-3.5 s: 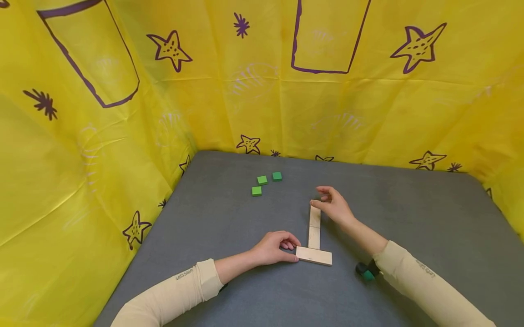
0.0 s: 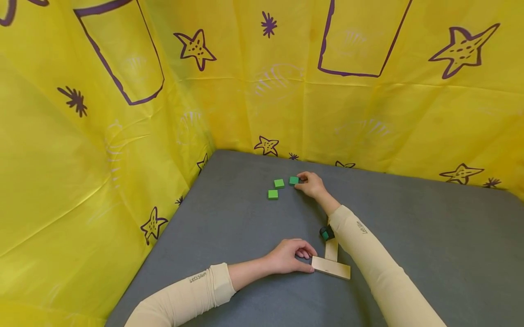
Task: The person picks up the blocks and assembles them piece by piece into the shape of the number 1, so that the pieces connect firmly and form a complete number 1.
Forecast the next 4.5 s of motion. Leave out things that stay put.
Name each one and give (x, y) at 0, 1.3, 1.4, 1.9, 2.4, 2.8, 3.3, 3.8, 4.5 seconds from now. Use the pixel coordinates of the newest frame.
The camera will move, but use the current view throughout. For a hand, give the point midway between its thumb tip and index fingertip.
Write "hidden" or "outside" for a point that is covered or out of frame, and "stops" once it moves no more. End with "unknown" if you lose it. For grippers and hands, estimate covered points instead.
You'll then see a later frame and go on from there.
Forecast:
dark green square block: (293, 181) (304, 182) (306, 183) (319, 185) (326, 190) (333, 193) (338, 198) (339, 201) (337, 202)
right hand: (295, 181) (305, 184) (307, 185) (319, 188) (327, 191) (334, 195) (339, 199) stops

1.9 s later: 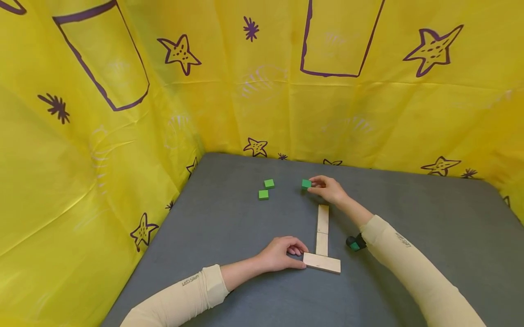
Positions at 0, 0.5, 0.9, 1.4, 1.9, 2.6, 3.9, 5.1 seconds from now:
dark green square block: (306, 183) (314, 187) (320, 191) (325, 195) (326, 197) (324, 199) stops
right hand: (307, 186) (315, 189) (321, 192) (326, 196) (327, 199) (326, 198) stops

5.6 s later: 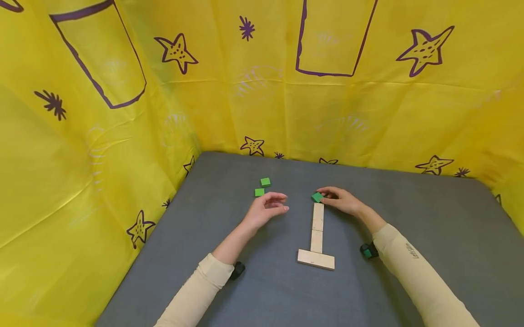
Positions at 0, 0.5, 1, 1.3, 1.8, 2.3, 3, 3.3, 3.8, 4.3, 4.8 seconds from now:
left hand: (285, 205) (269, 190) (258, 184) (254, 184) (254, 187) (257, 191) (258, 192) (258, 193) (259, 193) (260, 194) (265, 196)

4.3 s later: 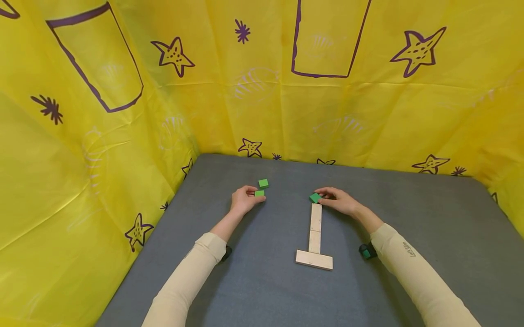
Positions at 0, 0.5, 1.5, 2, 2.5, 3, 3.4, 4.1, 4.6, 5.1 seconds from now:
light green square block: (260, 193) (265, 195) (281, 199) (290, 199) (297, 199) (300, 200) (303, 200) stops
left hand: (258, 195) (263, 197) (280, 201) (290, 202) (296, 202) (300, 202) (303, 202) (304, 201) stops

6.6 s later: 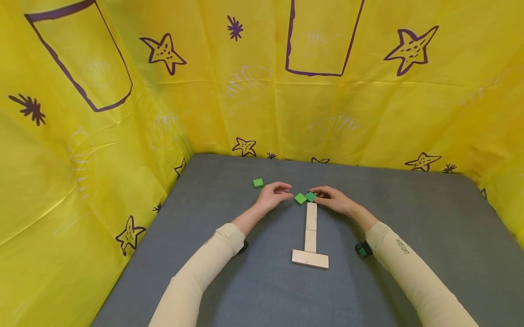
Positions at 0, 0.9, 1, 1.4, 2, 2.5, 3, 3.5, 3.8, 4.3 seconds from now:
left hand: (289, 192) (267, 179) (265, 179) (257, 177) (254, 178) (255, 180) (256, 182) (256, 182) (258, 183) (263, 186)

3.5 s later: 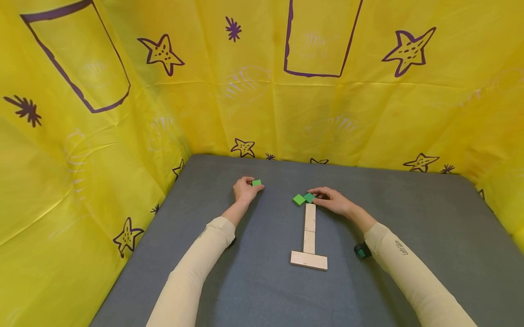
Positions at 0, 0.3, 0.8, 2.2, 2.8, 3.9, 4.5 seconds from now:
light green square block: (256, 183) (258, 184) (262, 187) (279, 202) (284, 202) (288, 201) (289, 200)
left hand: (255, 183) (256, 184) (261, 187) (279, 204) (284, 205) (288, 202) (288, 202)

